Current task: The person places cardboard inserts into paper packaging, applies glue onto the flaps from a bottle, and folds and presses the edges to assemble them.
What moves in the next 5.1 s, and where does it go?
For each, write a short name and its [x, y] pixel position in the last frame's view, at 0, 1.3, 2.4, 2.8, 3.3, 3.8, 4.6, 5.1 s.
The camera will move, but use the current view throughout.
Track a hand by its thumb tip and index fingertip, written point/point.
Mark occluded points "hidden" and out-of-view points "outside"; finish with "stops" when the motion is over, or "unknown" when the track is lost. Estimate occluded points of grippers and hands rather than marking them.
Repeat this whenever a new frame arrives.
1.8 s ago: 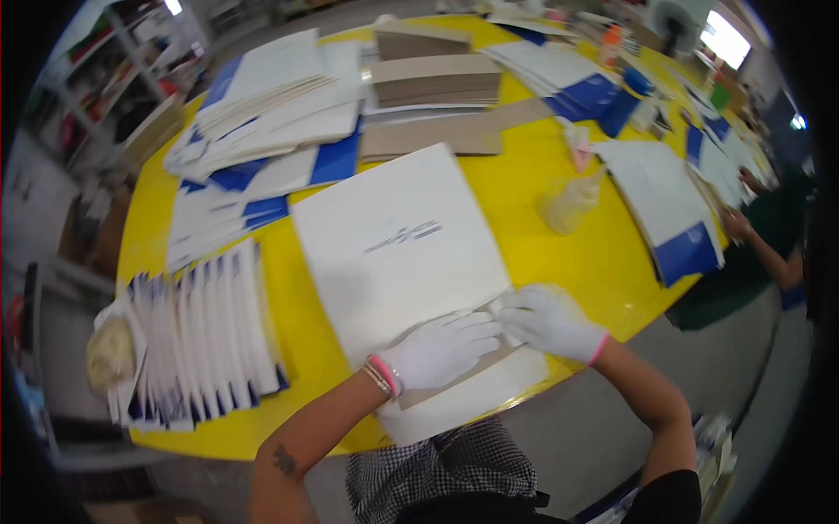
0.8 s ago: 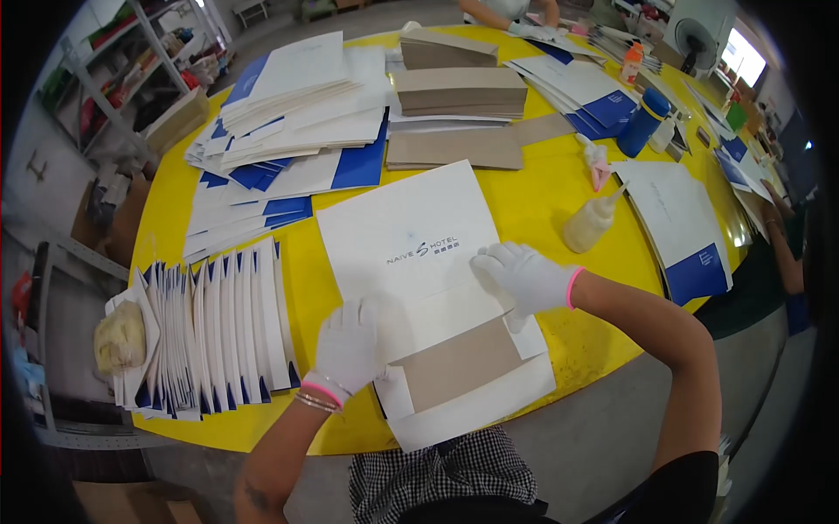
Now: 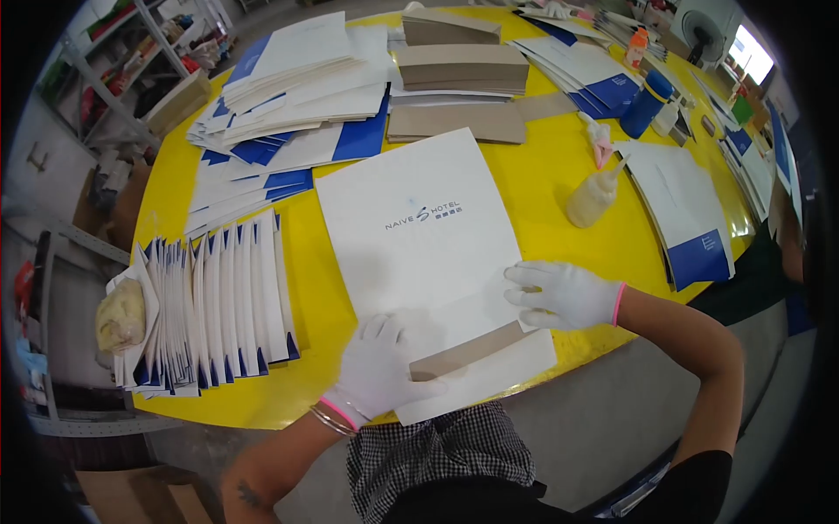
white and blue paper bag: [430, 269] [444, 315] [438, 303] [442, 298] [449, 299] [437, 294] [418, 296] [420, 289]
left hand: [436, 381]/[413, 337] [395, 420]/[401, 392] [374, 394]/[344, 357] [447, 420]/[439, 375] [466, 419]/[436, 367] [462, 410]/[442, 370] [386, 419]/[413, 424] [301, 393]/[300, 382]
right hand: [532, 316]/[517, 297] [537, 383]/[537, 365] [486, 390]/[497, 338] [507, 371]/[507, 329] [495, 385]/[504, 336] [459, 409]/[463, 356] [446, 416]/[457, 356] [401, 399]/[412, 336]

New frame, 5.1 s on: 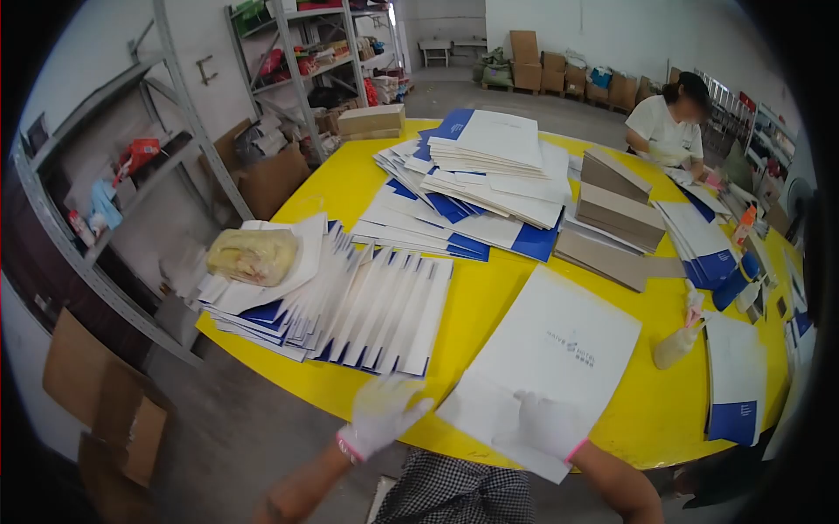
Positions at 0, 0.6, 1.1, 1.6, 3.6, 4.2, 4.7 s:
white and blue paper bag: [551, 367] [497, 334] [494, 333] [454, 306] hidden hidden hidden
white and blue paper bag: [737, 377] [737, 377] [737, 377] [737, 377] [744, 384] [666, 337] [629, 323]
left hand: [429, 403]/[429, 396] [415, 358]/[417, 354] [415, 369]/[423, 360] [415, 368]/[429, 356] [483, 432]/[494, 406] [588, 174]/[580, 172] [518, 198]/[527, 195]
right hand: [496, 443]/[523, 400] [404, 335]/[417, 328] [534, 325]/[534, 340] [442, 304]/[454, 306] [725, 377]/[725, 373] [708, 459]/[719, 441] [677, 446]/[687, 425]

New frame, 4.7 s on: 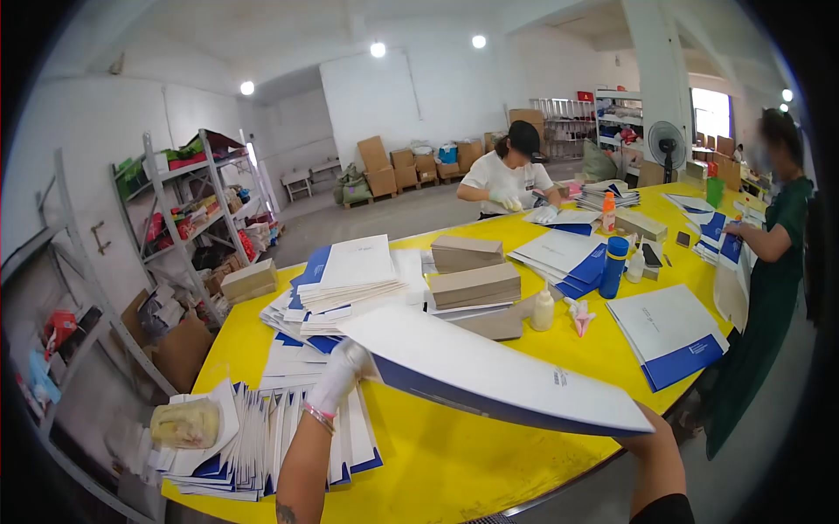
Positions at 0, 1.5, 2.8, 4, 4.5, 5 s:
white and blue paper bag: [492, 373] [492, 424] [505, 409] [476, 426] [482, 432] [477, 436]
left hand: [345, 332]/[361, 321] [451, 400]/[432, 379] [406, 378]/[408, 372] [459, 498]/[449, 463] [426, 496]/[437, 479] [420, 507]/[425, 498]
right hand: [590, 435]/[588, 416] [546, 365]/[563, 348] [566, 356]/[555, 349] [516, 508]/[530, 468] [560, 468]/[546, 454] [559, 470]/[554, 459]

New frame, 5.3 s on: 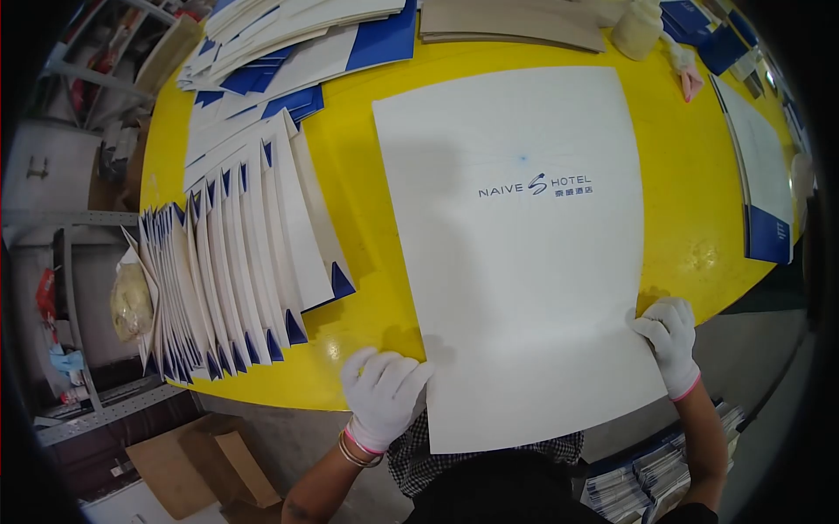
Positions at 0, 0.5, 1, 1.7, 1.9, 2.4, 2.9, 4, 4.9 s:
white and blue paper bag: [524, 255] [528, 257] [529, 254] [536, 255] [524, 244] [531, 212] [535, 219] [522, 249] [525, 235]
brown cardboard insert: [511, 20] [511, 20] [511, 20] [511, 20] [511, 20] [502, 23] outside [531, 324] [539, 322]
left hand: [420, 375]/[430, 368] [405, 350]/[395, 341] [513, 352]/[520, 339] [501, 374]/[495, 316] [490, 373]/[488, 311] [490, 362]/[497, 303] [491, 364]/[501, 308] [417, 348]/[390, 330] [432, 363]/[402, 341]
right hand: [635, 336]/[639, 324] [658, 296]/[648, 290] [649, 299]/[642, 298] [586, 344]/[605, 283] [580, 346]/[597, 283] [541, 52]/outside [537, 24]/outside [490, 355]/[462, 326] [482, 377]/[464, 332]

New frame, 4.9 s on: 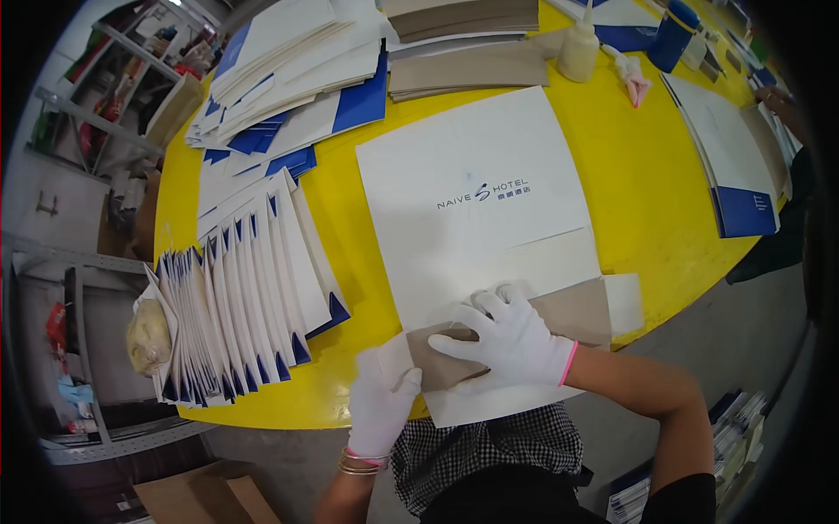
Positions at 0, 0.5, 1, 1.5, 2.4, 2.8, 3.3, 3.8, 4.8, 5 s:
white and blue paper bag: [488, 255] [503, 245] [492, 245] [491, 240] [472, 229] [478, 232] [468, 231] [484, 225] [478, 243] [474, 244]
brown cardboard insert: [511, 330] [521, 343] [528, 328] [543, 330] [475, 311] [478, 311] [482, 311] [500, 311] [509, 325] [507, 333]
translucent glue bottle: [578, 51] [578, 51] [578, 51] [578, 51] [589, 73] [446, 241] [575, 183] [655, 185] [625, 338] [576, 353]
left hand: [417, 372]/[391, 357] [487, 341]/[481, 314] [477, 334]/[476, 309] [531, 356]/[552, 310] [548, 322]/[568, 283] [535, 330]/[547, 320] [550, 323]/[570, 290] [545, 323]/[571, 289] [538, 314]/[563, 294] [541, 319]/[563, 299]
right hand: [464, 383]/[441, 342] [518, 337]/[526, 297] [582, 321]/[590, 300] [585, 332]/[588, 306] [626, 83]/[564, 61] [417, 284]/[434, 221] [554, 201]/[580, 152] [636, 199]/[660, 165] [604, 362]/[622, 325] [551, 389]/[579, 319]

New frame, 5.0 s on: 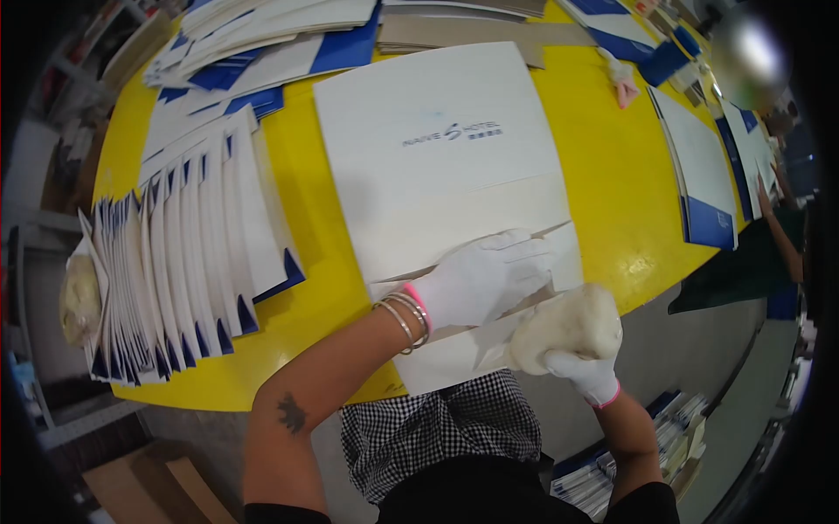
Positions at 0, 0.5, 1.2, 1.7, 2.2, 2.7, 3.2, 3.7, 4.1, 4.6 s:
white and blue paper bag: [452, 210] [454, 210] [469, 204] [464, 191] [464, 200] [464, 203] [458, 205] [467, 204] [469, 213] [477, 245]
brown cardboard insert: [478, 308] [492, 303] [514, 294] [522, 308] [526, 305] [508, 289] [517, 313] stops
translucent glue bottle: [564, 330] [495, 328] [630, 320] [614, 125] [626, 128] stops
left hand: [518, 295]/[543, 276] [515, 292]/[542, 278] [518, 285]/[546, 274] [523, 291]/[545, 272] [529, 283]/[552, 264] [398, 328]/[408, 307] [395, 297]/[380, 198] [403, 316]/[403, 279] [455, 346]/[427, 292] [391, 390]/[403, 352]
right hand: [535, 368]/[562, 297] [474, 359]/[472, 308] [601, 345]/[628, 290] [616, 113]/[604, 104] [567, 275]/[566, 263] [569, 270]/[568, 257] [551, 246]/[521, 170] [562, 270]/[548, 241] [583, 295]/[564, 268] [571, 346]/[567, 314]

